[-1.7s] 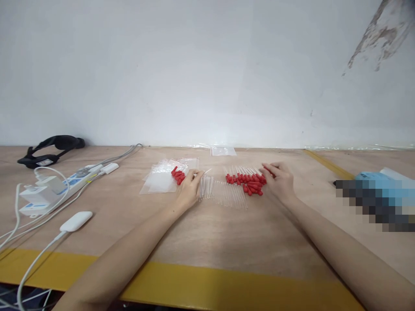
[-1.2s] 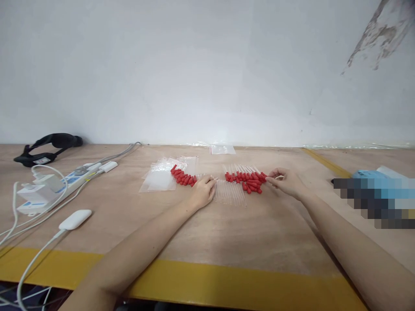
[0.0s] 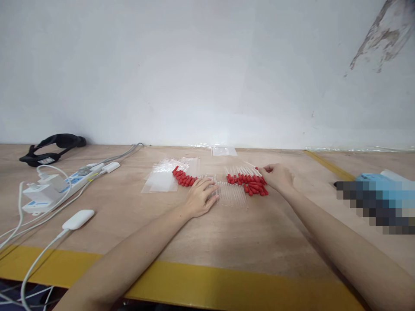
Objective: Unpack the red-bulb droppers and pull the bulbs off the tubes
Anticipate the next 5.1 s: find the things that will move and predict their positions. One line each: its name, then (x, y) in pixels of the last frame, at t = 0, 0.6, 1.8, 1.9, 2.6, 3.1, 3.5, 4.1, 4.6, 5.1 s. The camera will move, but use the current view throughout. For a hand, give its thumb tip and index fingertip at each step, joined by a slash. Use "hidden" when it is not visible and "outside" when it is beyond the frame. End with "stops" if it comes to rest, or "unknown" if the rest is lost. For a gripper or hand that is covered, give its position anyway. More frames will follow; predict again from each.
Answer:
red rubber bulb: (259, 169) (229, 196) (228, 201) (234, 200) (267, 185) hidden hidden hidden hidden hidden
clear dropper tube: (250, 165) (219, 194) (220, 200) (217, 196) (221, 182) hidden hidden hidden hidden hidden
red rubber bulb: hidden hidden hidden hidden hidden hidden (232, 174) (232, 197) (228, 203) (244, 195)
clear dropper tube: hidden hidden hidden hidden hidden hidden (226, 169) (221, 198) (221, 203) (210, 195)
left hand: (217, 196)/(220, 187) (219, 197)/(219, 195) (216, 199)/(218, 200) (210, 195)/(213, 196) (221, 189)/(223, 190) (217, 203)/(219, 192) (217, 202)/(218, 198) (218, 199)/(219, 196) (218, 202)/(219, 201) (206, 196)/(208, 196)
right hand: (259, 168)/(261, 173) (225, 201)/(225, 193) (232, 205)/(227, 203) (239, 202)/(233, 201) (270, 187)/(271, 186) (242, 179)/(243, 182) (231, 173)/(234, 178) (236, 199)/(234, 198) (228, 207)/(226, 204) (243, 198)/(240, 196)

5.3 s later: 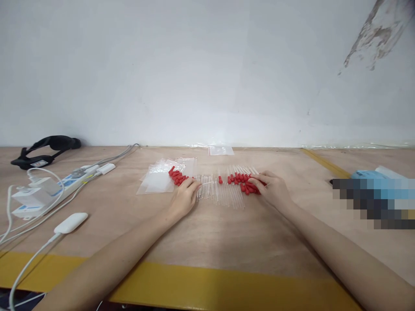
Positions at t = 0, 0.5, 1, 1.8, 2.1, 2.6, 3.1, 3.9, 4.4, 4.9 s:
red rubber bulb: (252, 180) (267, 181) (268, 181) hidden hidden hidden hidden hidden hidden hidden
clear dropper tube: (205, 183) (215, 182) hidden hidden hidden hidden hidden hidden hidden hidden
red rubber bulb: (220, 180) (220, 180) (220, 180) (224, 173) (228, 197) (227, 202) (240, 195) (270, 182) hidden hidden
clear dropper tube: hidden hidden hidden (218, 168) (218, 194) (219, 200) (214, 197) (219, 184) hidden hidden
left hand: (198, 187)/(202, 185) (215, 187)/(219, 187) (216, 187)/(218, 186) (207, 193)/(210, 185) (208, 195)/(218, 188) (214, 200)/(216, 199) (207, 196)/(208, 197) (223, 189)/(221, 189) (230, 217)/(231, 194) (221, 197)/(221, 181)
right hand: (254, 178)/(250, 179) (267, 183)/(268, 186) (269, 180)/(269, 184) (226, 174)/(228, 180) (234, 198)/(233, 198) (227, 203)/(226, 202) (240, 196)/(238, 195) (273, 181)/(271, 182) (260, 178)/(266, 181) (259, 173)/(259, 174)

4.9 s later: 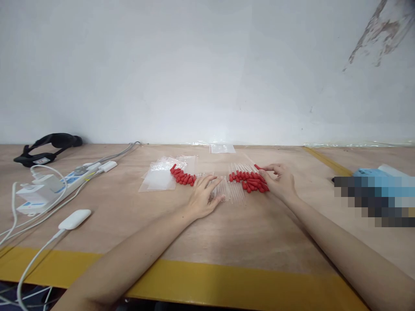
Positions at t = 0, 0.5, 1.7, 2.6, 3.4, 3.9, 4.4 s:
red rubber bulb: (258, 168) (227, 197) (274, 168) hidden hidden hidden hidden
clear dropper tube: (250, 162) (217, 196) (212, 176) hidden hidden hidden hidden
red rubber bulb: hidden hidden hidden hidden (264, 172) (230, 196) (225, 201)
clear dropper tube: hidden hidden hidden hidden (258, 166) (220, 194) (219, 200)
left hand: (223, 195)/(222, 178) (217, 197)/(216, 195) (210, 182)/(217, 177) (214, 196)/(215, 193) (214, 197)/(215, 194) (213, 193)/(221, 191) (218, 199)/(217, 199)
right hand: (261, 171)/(261, 171) (230, 201)/(227, 195) (273, 171)/(272, 167) (261, 173)/(268, 179) (265, 173)/(267, 172) (226, 195)/(228, 197) (226, 204)/(225, 201)

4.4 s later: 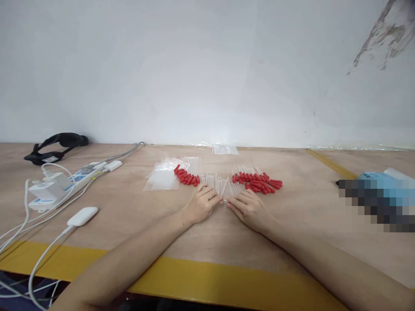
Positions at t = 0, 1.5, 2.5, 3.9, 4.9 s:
red rubber bulb: (229, 201) (275, 170) hidden hidden hidden
clear dropper tube: (222, 200) (215, 176) hidden hidden hidden
red rubber bulb: hidden hidden hidden (228, 198) (270, 180)
clear dropper tube: hidden hidden hidden (221, 197) (220, 179)
left hand: (222, 199)/(221, 200) (212, 182)/(220, 179) (229, 201)/(234, 188) (219, 197)/(219, 198) (217, 181)/(222, 182)
right hand: (230, 205)/(228, 202) (275, 173)/(272, 169) (269, 179)/(269, 179) (230, 199)/(226, 197) (272, 178)/(273, 180)

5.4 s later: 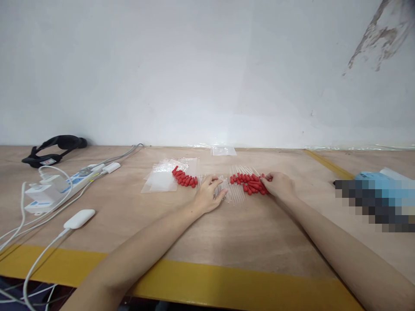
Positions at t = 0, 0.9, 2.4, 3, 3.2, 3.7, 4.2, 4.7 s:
red rubber bulb: hidden (258, 176) (240, 194) (269, 176) (266, 180) hidden hidden hidden
clear dropper tube: hidden (248, 170) (217, 194) (212, 179) (217, 184) hidden hidden hidden
red rubber bulb: hidden hidden hidden hidden hidden hidden (258, 170) (224, 197)
clear dropper tube: hidden hidden hidden hidden hidden hidden (250, 165) (216, 196)
left hand: (226, 190)/(224, 183) (213, 197)/(218, 185) (209, 195)/(212, 195) (211, 181)/(215, 182) (221, 186)/(218, 185) (206, 189)/(208, 188) (207, 190)/(209, 189) (212, 194)/(218, 193)
right hand: (263, 178)/(266, 183) (253, 176)/(253, 178) (244, 195)/(237, 192) (271, 177)/(274, 178) (266, 180)/(270, 181) (255, 176)/(262, 182) (256, 169)/(260, 176) (228, 200)/(232, 202)

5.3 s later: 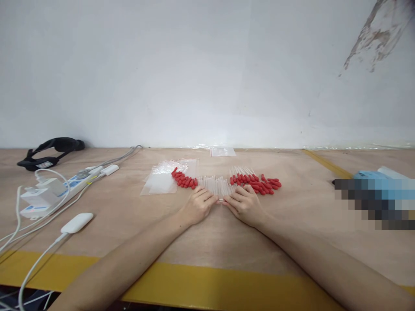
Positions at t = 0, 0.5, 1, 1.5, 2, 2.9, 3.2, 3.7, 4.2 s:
red rubber bulb: (222, 200) (229, 201) (274, 165) (271, 173) (270, 179) hidden hidden hidden hidden
clear dropper tube: (217, 200) (221, 200) (212, 178) (231, 185) hidden hidden hidden hidden hidden
red rubber bulb: hidden hidden hidden hidden hidden hidden (234, 172) (236, 199) (231, 204)
clear dropper tube: hidden hidden hidden hidden hidden hidden (232, 162) (227, 197) (224, 203)
left hand: (217, 200)/(218, 201) (217, 201)/(218, 202) (206, 185)/(213, 179) (231, 192)/(234, 194) (234, 203)/(230, 190) (213, 200)/(215, 199) (212, 200)/(214, 197) (216, 200)/(225, 196) (220, 204)/(221, 203)
right hand: (226, 201)/(225, 201) (234, 201)/(228, 201) (275, 169)/(271, 164) (271, 174)/(274, 176) (268, 177)/(271, 181) (230, 180)/(232, 176) (233, 169)/(236, 175) (237, 200)/(234, 199) (232, 205)/(230, 204)

